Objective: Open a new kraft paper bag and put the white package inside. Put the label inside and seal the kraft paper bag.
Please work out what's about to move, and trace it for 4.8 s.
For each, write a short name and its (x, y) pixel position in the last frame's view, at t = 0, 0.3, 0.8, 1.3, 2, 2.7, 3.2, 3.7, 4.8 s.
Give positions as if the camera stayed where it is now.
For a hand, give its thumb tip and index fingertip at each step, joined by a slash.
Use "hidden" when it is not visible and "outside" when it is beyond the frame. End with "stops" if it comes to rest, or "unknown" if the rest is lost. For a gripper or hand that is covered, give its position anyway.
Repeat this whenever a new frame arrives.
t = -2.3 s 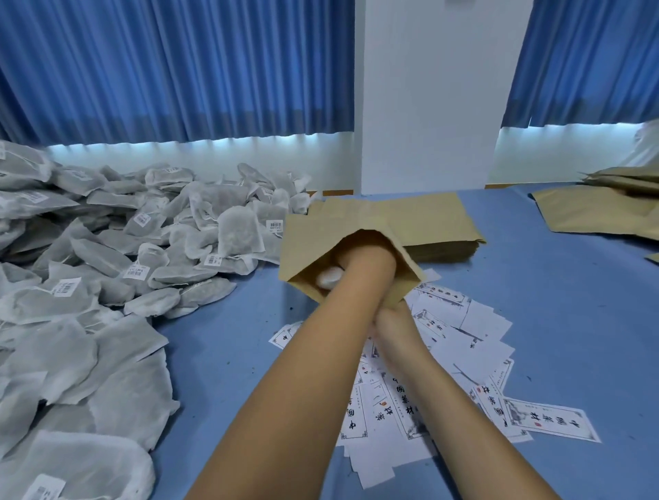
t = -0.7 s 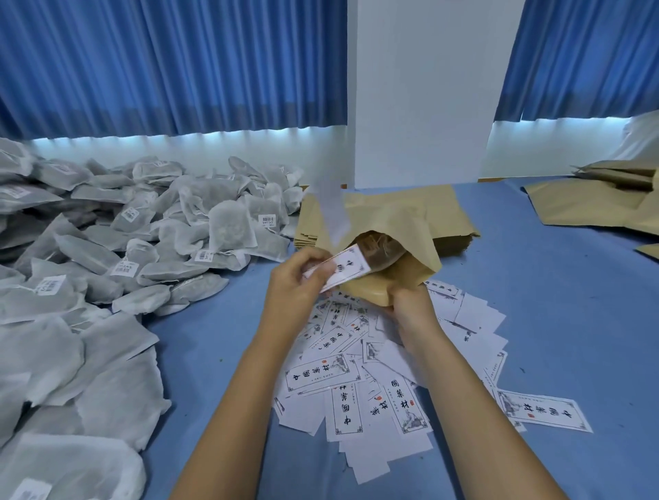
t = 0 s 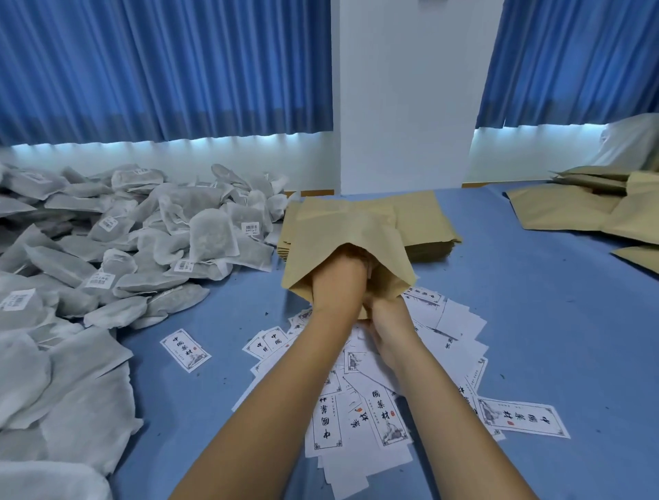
kraft paper bag: (348, 239) (370, 245) (358, 249) (331, 254) (337, 257) (338, 257) (340, 257) (345, 256) (374, 253)
left hand: (349, 269)/(356, 270) (326, 260)/(331, 221) (388, 318)/(384, 346) (321, 284)/(313, 279) (327, 289)/(321, 284) (328, 291)/(322, 287) (328, 291)/(322, 281) (335, 292)/(331, 288) (350, 303)/(348, 305)
right hand: (362, 305)/(358, 293) (364, 301)/(362, 286) (386, 275)/(380, 268) (391, 285)/(386, 288) (394, 292)/(397, 292) (386, 290)/(395, 296) (368, 291)/(373, 288) (365, 294)/(371, 290) (353, 297)/(356, 299)

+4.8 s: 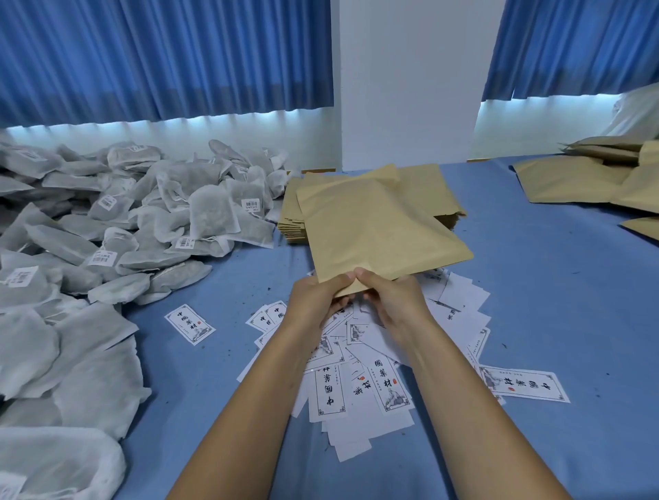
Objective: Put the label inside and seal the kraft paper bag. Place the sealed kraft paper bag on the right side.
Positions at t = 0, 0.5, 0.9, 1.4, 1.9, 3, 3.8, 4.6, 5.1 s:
kraft paper bag: (376, 227) (370, 229) (362, 232) (360, 230) (497, 221) outside stops
kraft paper bag with clear window: hidden hidden hidden (430, 183) (430, 183) (430, 183) (408, 192) (305, 213) (308, 210)
left hand: (353, 276)/(350, 278) (338, 268)/(342, 280) (333, 268)/(338, 284) (310, 268)/(319, 278) (470, 245)/(470, 247) (558, 239)/(544, 212) (358, 259)/(381, 244) (328, 270)/(328, 251) (316, 259)/(324, 257)
right hand: (355, 270)/(358, 272) (363, 268)/(368, 264) (407, 261)/(414, 257) (421, 277)/(417, 274) (616, 315)/(608, 287) (629, 301)/(611, 292) (443, 224)/(437, 227) (324, 261)/(330, 248) (329, 263)/(329, 249)

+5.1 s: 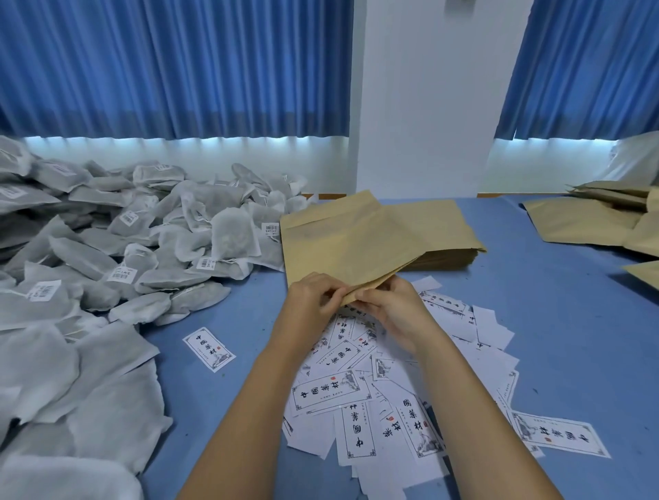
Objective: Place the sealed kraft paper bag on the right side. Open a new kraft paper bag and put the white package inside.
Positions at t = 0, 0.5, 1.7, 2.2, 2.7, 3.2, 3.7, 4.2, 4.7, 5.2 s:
kraft paper bag with clear window: (348, 243) (341, 239) (347, 256) (337, 204) (373, 164) (357, 199) (355, 196) (403, 205) (386, 254) (388, 254)
white mesh package: hidden hidden hidden hidden hidden hidden hidden (271, 329) (270, 335) (246, 268)
white mesh package: hidden hidden hidden hidden hidden hidden hidden (180, 323) (202, 337) (202, 337)
left hand: (343, 289)/(350, 287) (334, 283)/(337, 286) (334, 304)/(333, 287) (280, 260)/(314, 225) (266, 230)/(265, 216) (272, 220)/(269, 214) (279, 246)/(268, 257) (273, 257)/(244, 248) (298, 343)/(265, 281) (273, 260)/(252, 231)
right hand: (355, 294)/(356, 280) (348, 287)/(344, 293) (368, 292)/(357, 292) (378, 274)/(376, 246) (399, 232)/(400, 212) (378, 240)/(383, 232) (377, 228)/(378, 225) (416, 245)/(412, 239) (398, 278)/(398, 267) (397, 278)/(395, 267)

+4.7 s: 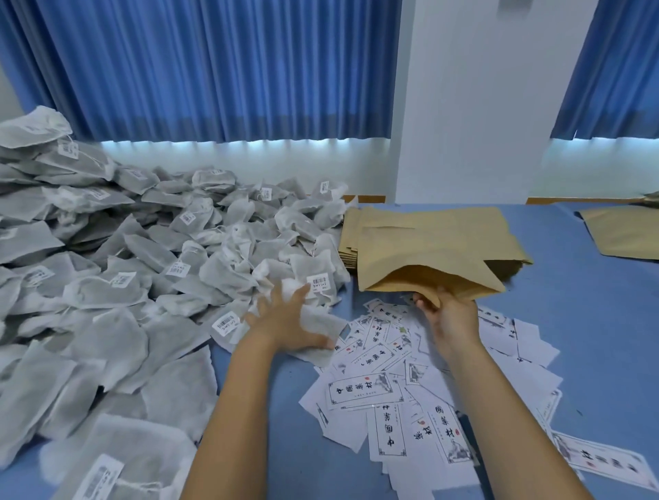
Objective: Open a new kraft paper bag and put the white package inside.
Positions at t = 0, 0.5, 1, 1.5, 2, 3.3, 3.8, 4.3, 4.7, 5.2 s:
kraft paper bag with clear window: (424, 263) (424, 263) (429, 253) (377, 250) (419, 261) hidden (374, 244) (412, 246) (419, 248) (408, 247)
white mesh package: (309, 332) (291, 269) (429, 303) hidden hidden hidden hidden hidden hidden hidden
white mesh package: hidden hidden (301, 306) (301, 306) (289, 279) hidden hidden (417, 257) (423, 252) hidden
white mesh package: hidden hidden hidden hidden hidden (348, 241) (348, 241) (348, 241) (326, 232) hidden
left hand: (334, 342)/(306, 281) (317, 264)/(298, 236) (424, 281)/(412, 287) (389, 270)/(375, 262) (340, 282)/(307, 258) unknown
right hand: (436, 286)/(436, 275) (434, 286)/(432, 275) (425, 302)/(424, 300) (394, 299)/(387, 295) (425, 286)/(429, 271) unknown

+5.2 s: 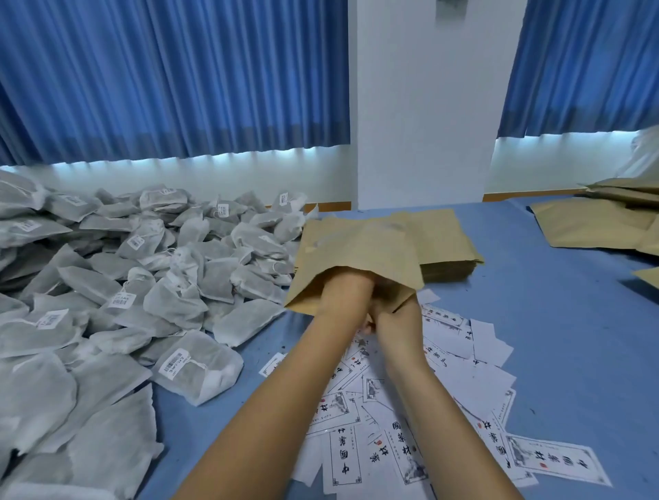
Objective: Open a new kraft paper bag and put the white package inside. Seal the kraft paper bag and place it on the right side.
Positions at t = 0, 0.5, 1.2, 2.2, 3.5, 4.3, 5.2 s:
kraft paper bag with clear window: (358, 258) (355, 262) (359, 264) (373, 258) (339, 273) (342, 274) (357, 274)
left hand: (358, 304)/(362, 294) (347, 297)/(360, 295) (324, 316)/(323, 323) (360, 267)/(370, 244) (340, 300)/(336, 298) (343, 301)/(341, 301) (346, 308)/(343, 306)
right hand: (374, 309)/(374, 291) (374, 301)/(379, 287) (376, 304)/(377, 297) (364, 309)/(362, 295) (402, 295)/(402, 307) (374, 304)/(379, 305) (372, 307)/(378, 303)

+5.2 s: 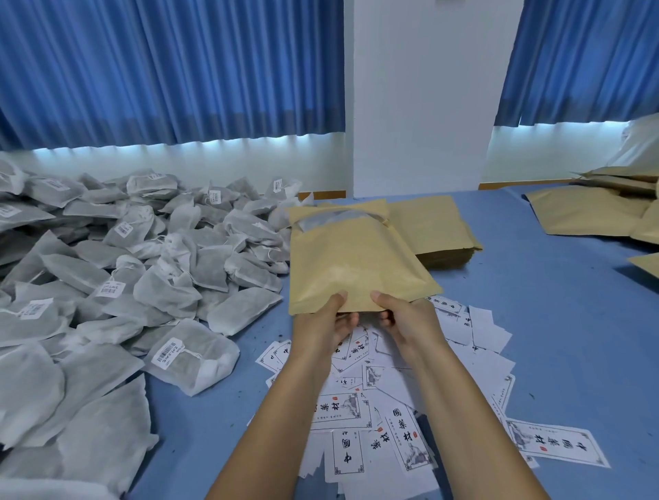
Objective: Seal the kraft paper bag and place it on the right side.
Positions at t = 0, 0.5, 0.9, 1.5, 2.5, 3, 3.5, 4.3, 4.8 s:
kraft paper bag with clear window: (355, 261) (370, 257) (374, 258) (375, 260) (365, 260) (361, 260) (352, 260) (653, 291) outside
left hand: (345, 295)/(341, 294) (332, 295)/(332, 305) (352, 300)/(353, 311) (347, 294)/(350, 302) (337, 291)/(339, 300) (334, 292)/(336, 301) (309, 307)/(314, 303) (531, 320)/(547, 316) outside
right hand: (371, 295)/(377, 290) (383, 293)/(387, 289) (350, 300)/(351, 299) (360, 295)/(363, 289) (385, 287)/(394, 281) (397, 284)/(405, 280) (410, 312)/(407, 302) outside outside

